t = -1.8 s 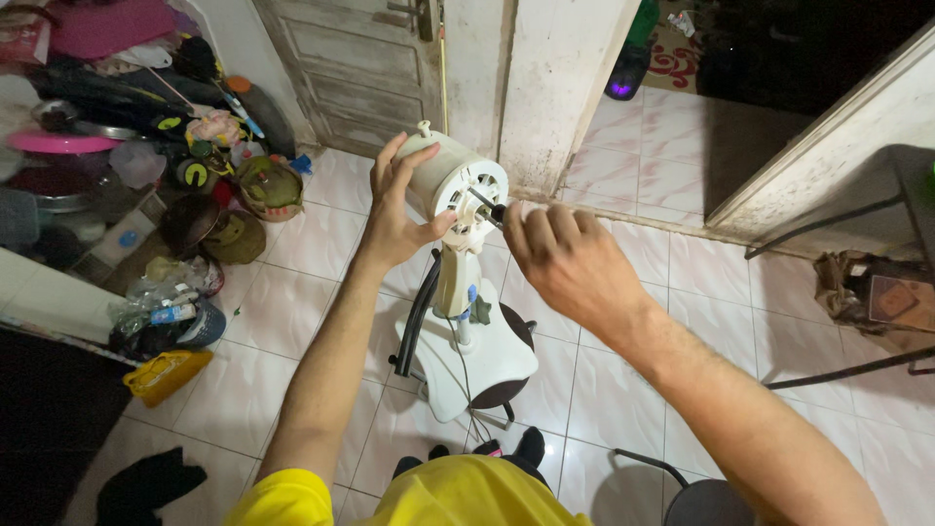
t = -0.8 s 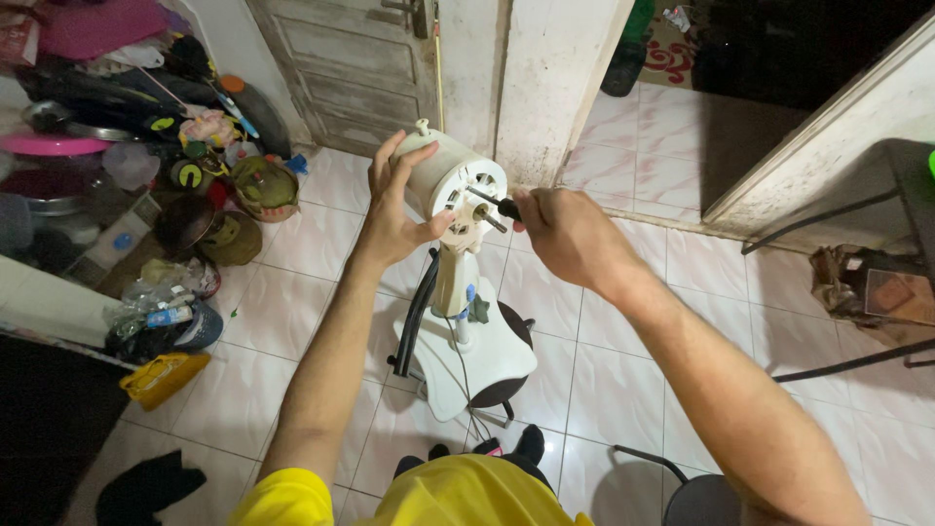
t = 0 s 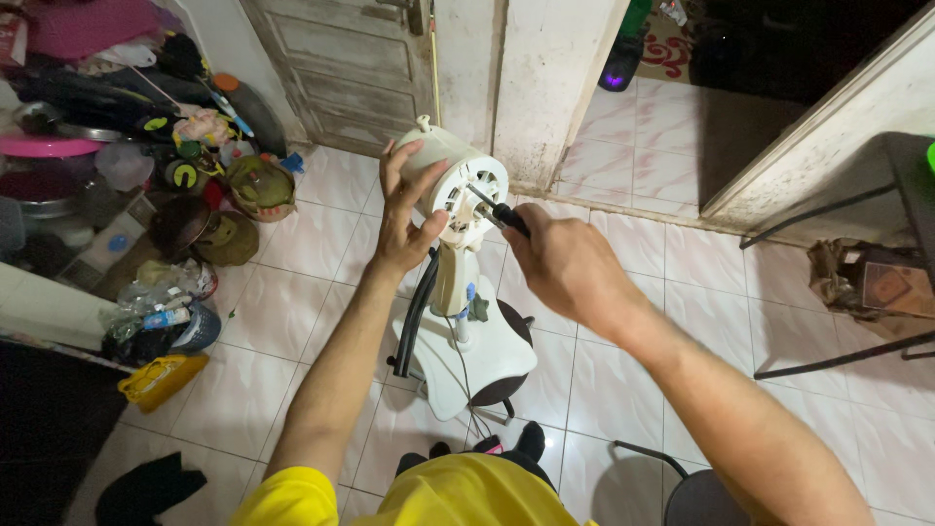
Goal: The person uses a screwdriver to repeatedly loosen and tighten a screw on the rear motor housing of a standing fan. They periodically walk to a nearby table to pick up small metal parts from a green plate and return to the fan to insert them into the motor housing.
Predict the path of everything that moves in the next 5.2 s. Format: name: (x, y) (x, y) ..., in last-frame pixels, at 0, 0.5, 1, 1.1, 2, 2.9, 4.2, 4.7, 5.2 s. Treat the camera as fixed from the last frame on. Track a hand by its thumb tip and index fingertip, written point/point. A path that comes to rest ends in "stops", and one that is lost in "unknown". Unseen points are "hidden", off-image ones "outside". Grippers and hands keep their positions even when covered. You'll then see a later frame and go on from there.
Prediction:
black-handled screwdriver: (503, 213) (497, 218) (505, 214) (506, 215) (510, 159) (515, 180) (520, 215) (508, 221) (504, 220)
left hand: (446, 212)/(443, 166) (442, 212)/(446, 173) (442, 212)/(446, 176) (443, 213)/(446, 175) (434, 221)/(397, 175) (444, 212)/(417, 171) (462, 195)/(456, 158) (458, 194)/(450, 159) (456, 196)/(447, 160)
right hand: (508, 234)/(521, 227) (517, 245)/(525, 215) (519, 222)/(514, 247) (521, 219)/(511, 246) (481, 177)/(485, 160) (487, 189)/(500, 195) (527, 233)/(528, 206) (515, 238)/(515, 212) (514, 241)/(513, 211)

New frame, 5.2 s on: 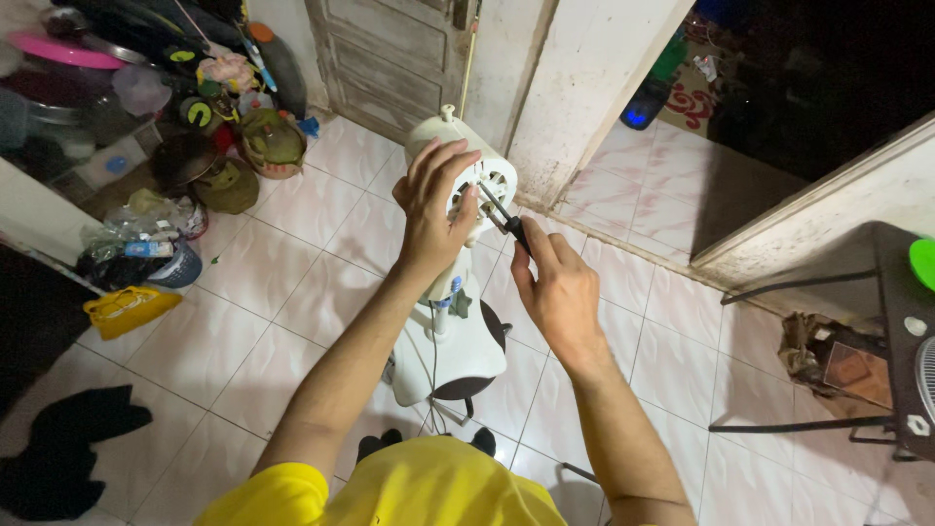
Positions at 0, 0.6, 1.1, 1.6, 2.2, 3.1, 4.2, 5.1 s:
black-handled screwdriver: (514, 225) (523, 216) (515, 217) (512, 212) (596, 200) (597, 219) outside outside
left hand: (472, 191)/(472, 154) (472, 194)/(472, 156) (472, 194)/(472, 156) (474, 191)/(477, 154) (461, 204)/(457, 153) (529, 262)/(518, 227) outside outside
right hand: (519, 246)/(524, 218) (541, 217)/(536, 234) (516, 237)/(530, 223) (511, 222)/(526, 234) (589, 213)/(577, 231) (583, 225)/(577, 212) outside outside

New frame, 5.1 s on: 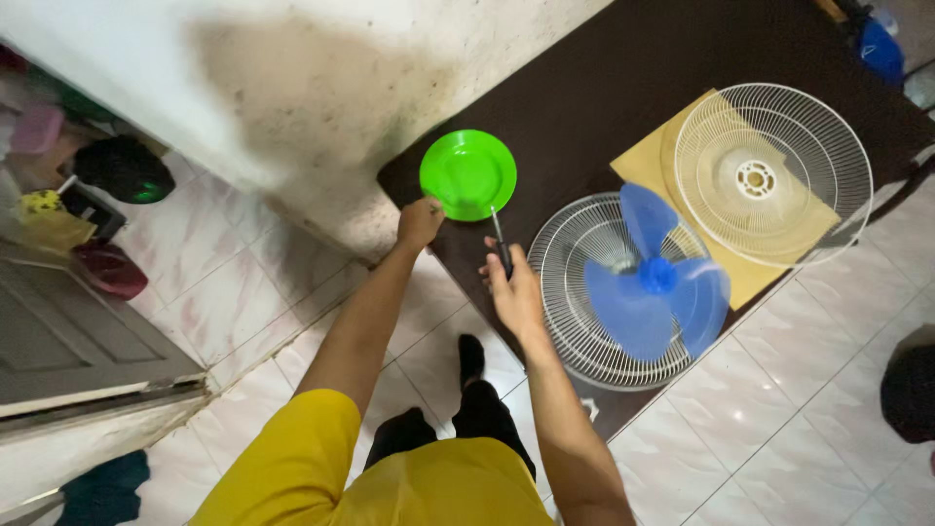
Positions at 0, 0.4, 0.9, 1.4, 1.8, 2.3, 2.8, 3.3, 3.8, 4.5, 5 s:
black-handled screwdriver: (503, 250) (506, 238) (457, 241) outside outside outside outside outside outside outside outside
left hand: (446, 211)/(441, 203) (444, 212)/(436, 209) (343, 206)/(348, 203) outside outside outside outside outside outside outside outside
right hand: (490, 256)/(489, 244) (497, 248)/(495, 229) (443, 253)/(432, 245) outside outside outside outside outside outside outside outside

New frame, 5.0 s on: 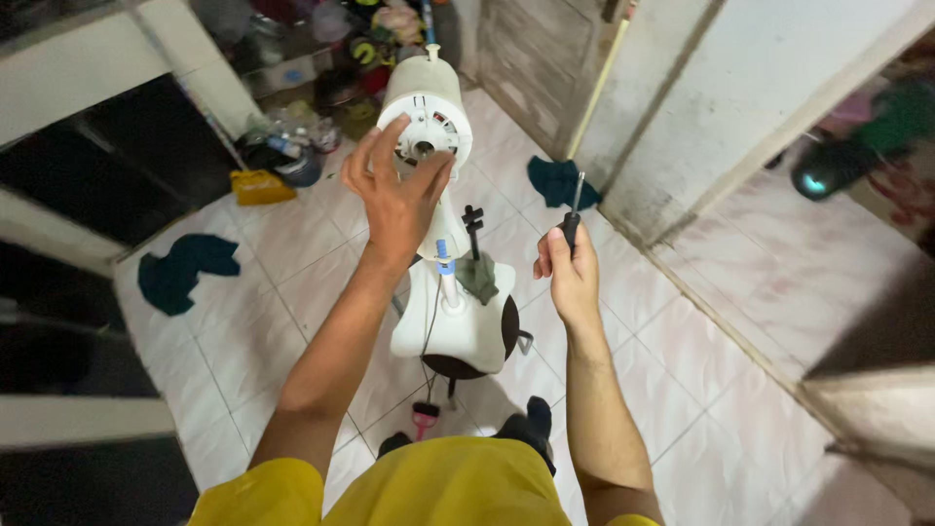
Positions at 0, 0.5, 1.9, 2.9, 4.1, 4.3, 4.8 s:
black-handled screwdriver: (571, 222) (600, 175) (573, 190) (480, 212) (439, 185) (458, 208) (462, 192)
left hand: (450, 165)/(444, 162) (459, 172)/(457, 165) (465, 180)/(462, 157) (456, 144)/(469, 137) (435, 112)/(450, 120) (425, 117)/(438, 126) (387, 121)/(420, 103)
right hand: (553, 231)/(550, 241) (589, 190)/(589, 199) (561, 207)/(562, 216) (481, 233)/(488, 213) (446, 223)/(442, 185) (466, 215)/(457, 221) (462, 205)/(475, 209)

